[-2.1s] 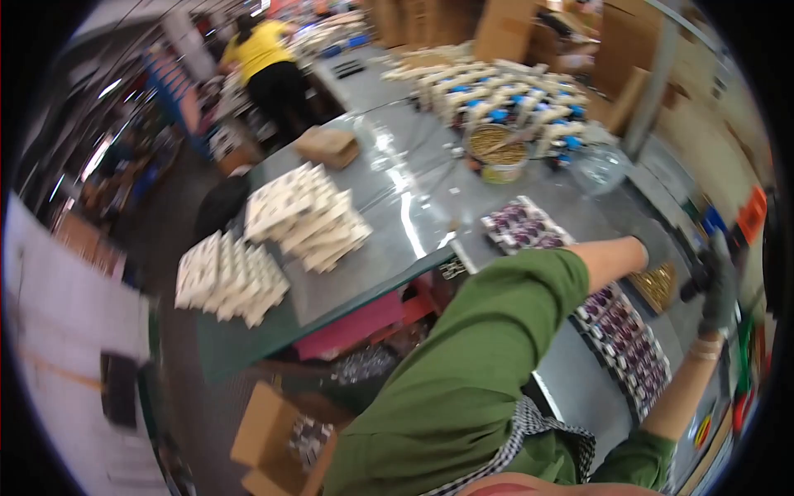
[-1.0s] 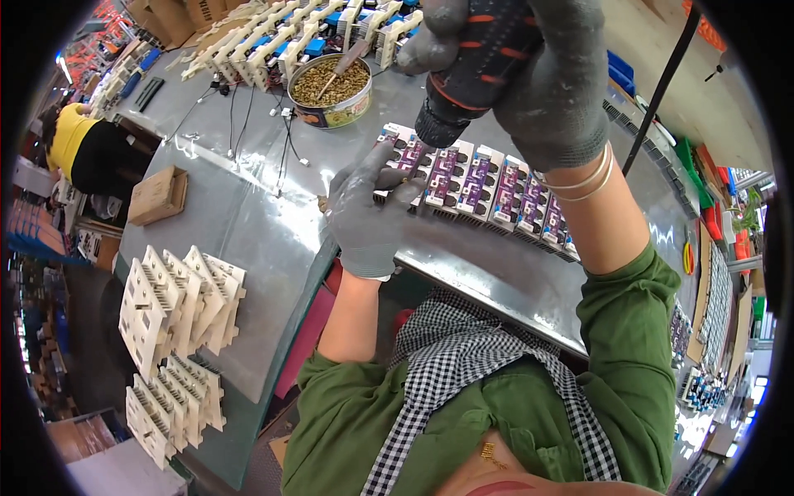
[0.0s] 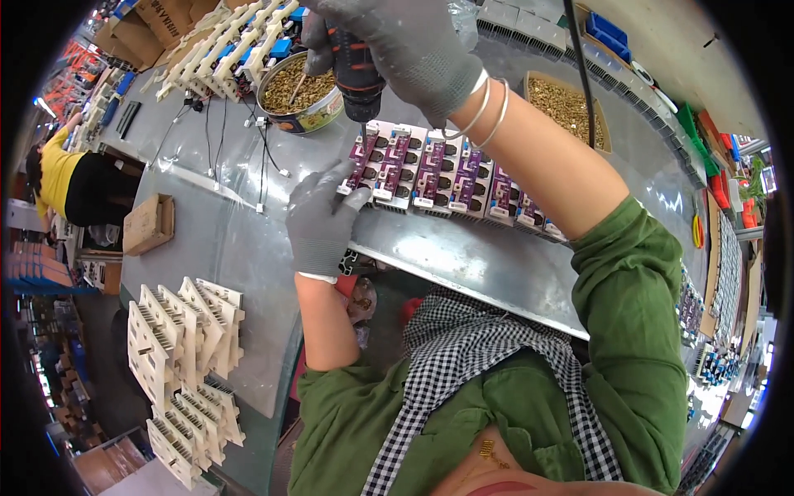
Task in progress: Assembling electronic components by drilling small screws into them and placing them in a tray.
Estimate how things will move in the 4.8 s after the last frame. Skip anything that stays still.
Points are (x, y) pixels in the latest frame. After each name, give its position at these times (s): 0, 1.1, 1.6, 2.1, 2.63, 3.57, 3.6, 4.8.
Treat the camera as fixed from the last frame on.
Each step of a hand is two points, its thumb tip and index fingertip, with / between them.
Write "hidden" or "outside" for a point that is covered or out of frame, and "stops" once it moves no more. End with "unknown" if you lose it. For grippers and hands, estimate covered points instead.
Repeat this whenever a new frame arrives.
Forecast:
black and orange electric screwdriver: (355, 62) (342, 83) (442, 31) (656, 113) (648, 106) (574, 63) (569, 61) (403, 92)
left hand: (362, 192)/(347, 165) (356, 191)/(346, 180) (346, 171)/(331, 146) (535, 101)/(537, 101) (542, 77)/(538, 63) (396, 116)/(405, 95) (392, 116)/(402, 95) (381, 203)/(382, 186)
right hand: outside (275, 31)/(298, 8) outside (668, 43)/(666, 38) (664, 28)/(654, 12) unknown

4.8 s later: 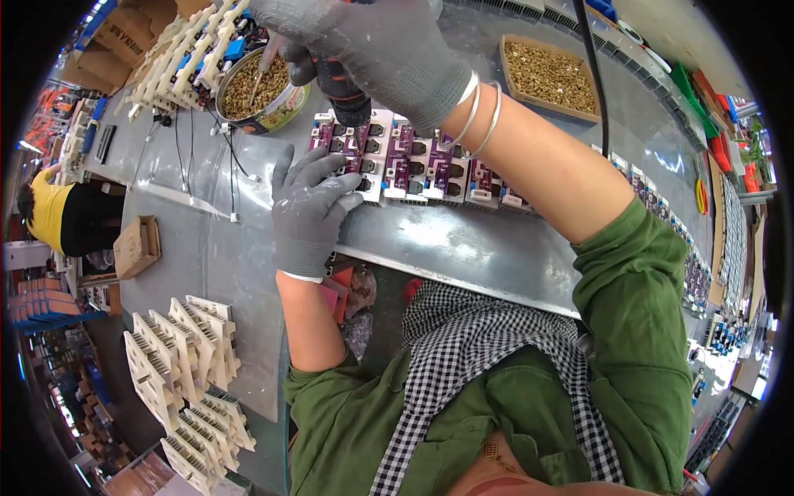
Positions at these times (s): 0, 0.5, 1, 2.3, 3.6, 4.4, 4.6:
black and orange electric screwdriver: (340, 79) (321, 91) (346, 44) (342, 60) (332, 77) (337, 82) (450, 15)
left hand: (355, 195)/(354, 178) (356, 196)/(352, 177) (338, 162)/(332, 152) (353, 182)/(313, 137) (366, 194)/(358, 176) (362, 196)/(360, 183) (362, 189)/(356, 169)
right hand: (253, 5)/outside (231, 27)/outside unknown

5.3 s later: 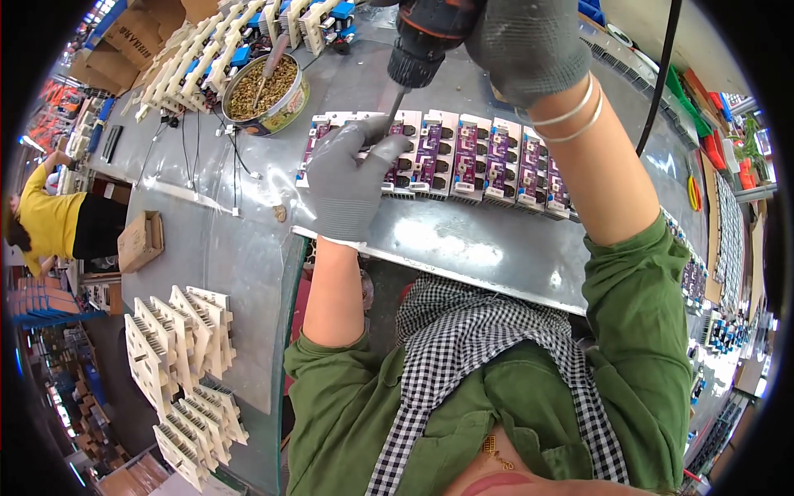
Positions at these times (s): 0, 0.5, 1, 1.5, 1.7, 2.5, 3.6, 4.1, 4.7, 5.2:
black and orange electric screwdriver: (431, 27) (425, 45) (409, 54) (400, 59) (395, 65) (389, 76) (468, 34) (496, 56) (511, 77) (502, 60)
left hand: (394, 142)/(379, 120) (373, 159)/(366, 130) (370, 161)/(360, 127) (390, 197)/(386, 165) (387, 189)/(385, 171) (382, 188)/(383, 172) (405, 158)/(393, 130) (429, 152)/(401, 125) (412, 162)/(410, 148) (409, 155)/(407, 136)

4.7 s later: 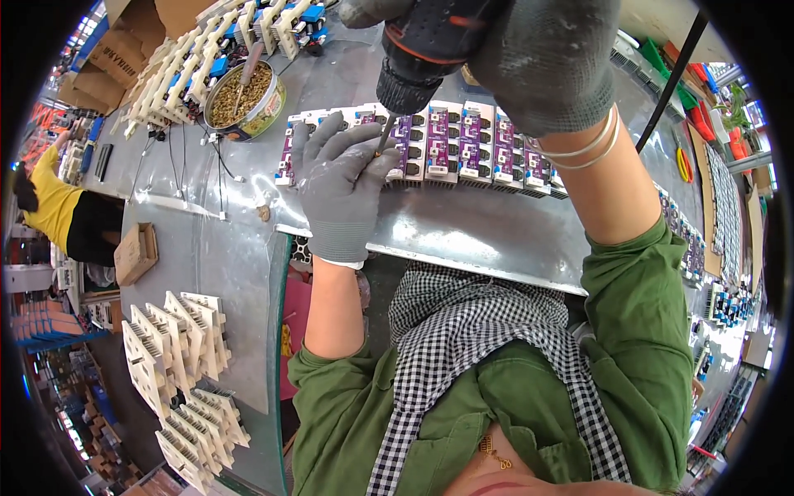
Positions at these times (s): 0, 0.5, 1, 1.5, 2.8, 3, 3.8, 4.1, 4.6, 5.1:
black and orange electric screwdriver: (428, 40) (425, 29) (425, 29) (417, 28) (405, 56) (401, 61) (440, 37) (407, 50) (399, 61) (428, 33)
left hand: (384, 151)/(382, 138) (380, 144)/(377, 126) (373, 142)/(377, 127) (390, 141)/(369, 119) (390, 185)/(395, 168) (391, 182)/(396, 168) (394, 184)/(374, 152) (402, 187)/(396, 165) (399, 183)/(400, 166) (394, 181)/(394, 160)

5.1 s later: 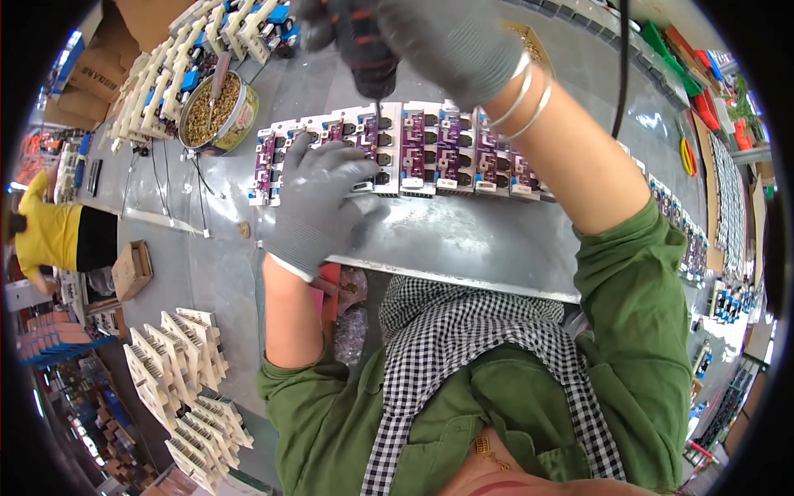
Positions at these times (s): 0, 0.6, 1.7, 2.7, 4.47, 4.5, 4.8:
black and orange electric screwdriver: (367, 47) (650, 71) (522, 38) (461, 51) (657, 66) stops
left hand: (370, 192)/(369, 171) (489, 50)/(487, 49) (365, 133)/(374, 108) (411, 180)/(413, 161) (470, 55)/(466, 52) (473, 53)/(466, 50) (477, 46)/(470, 36)

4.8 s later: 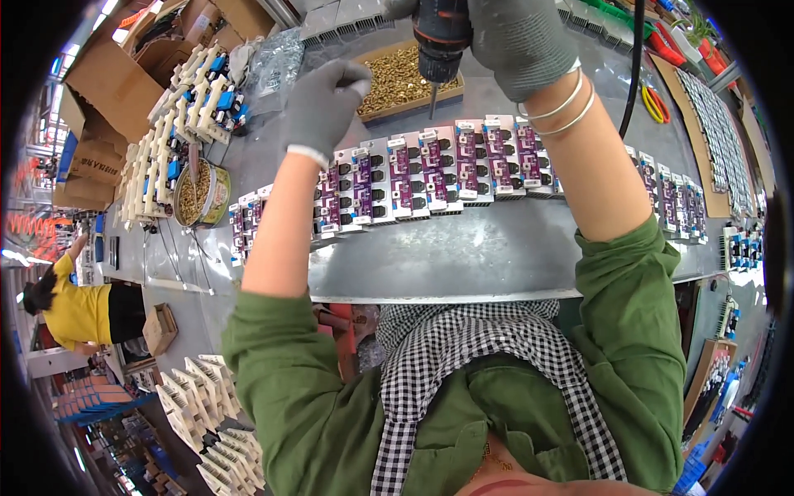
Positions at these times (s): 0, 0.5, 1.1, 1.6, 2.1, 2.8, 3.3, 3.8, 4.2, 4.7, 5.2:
black and orange electric screwdriver: (443, 30) (299, 115) (307, 122) (327, 130) (323, 130) (582, 40) (429, 48) (394, 72) (380, 83) (381, 83) (387, 122)
left hand: (368, 85)/(362, 78) (337, 193)/(323, 168) (374, 229)/(363, 193) (372, 224)/(373, 213) (364, 221)/(369, 204) (376, 87)/(379, 79) (368, 80)/(370, 62) (346, 166)/(343, 139) (340, 165)/(341, 140) (355, 162)/(350, 139) (395, 215)/(399, 206)
right hand: outside outside (213, 62)/(246, 40) (251, 84)/(273, 57) (231, 86)/(256, 45) outside outside unknown

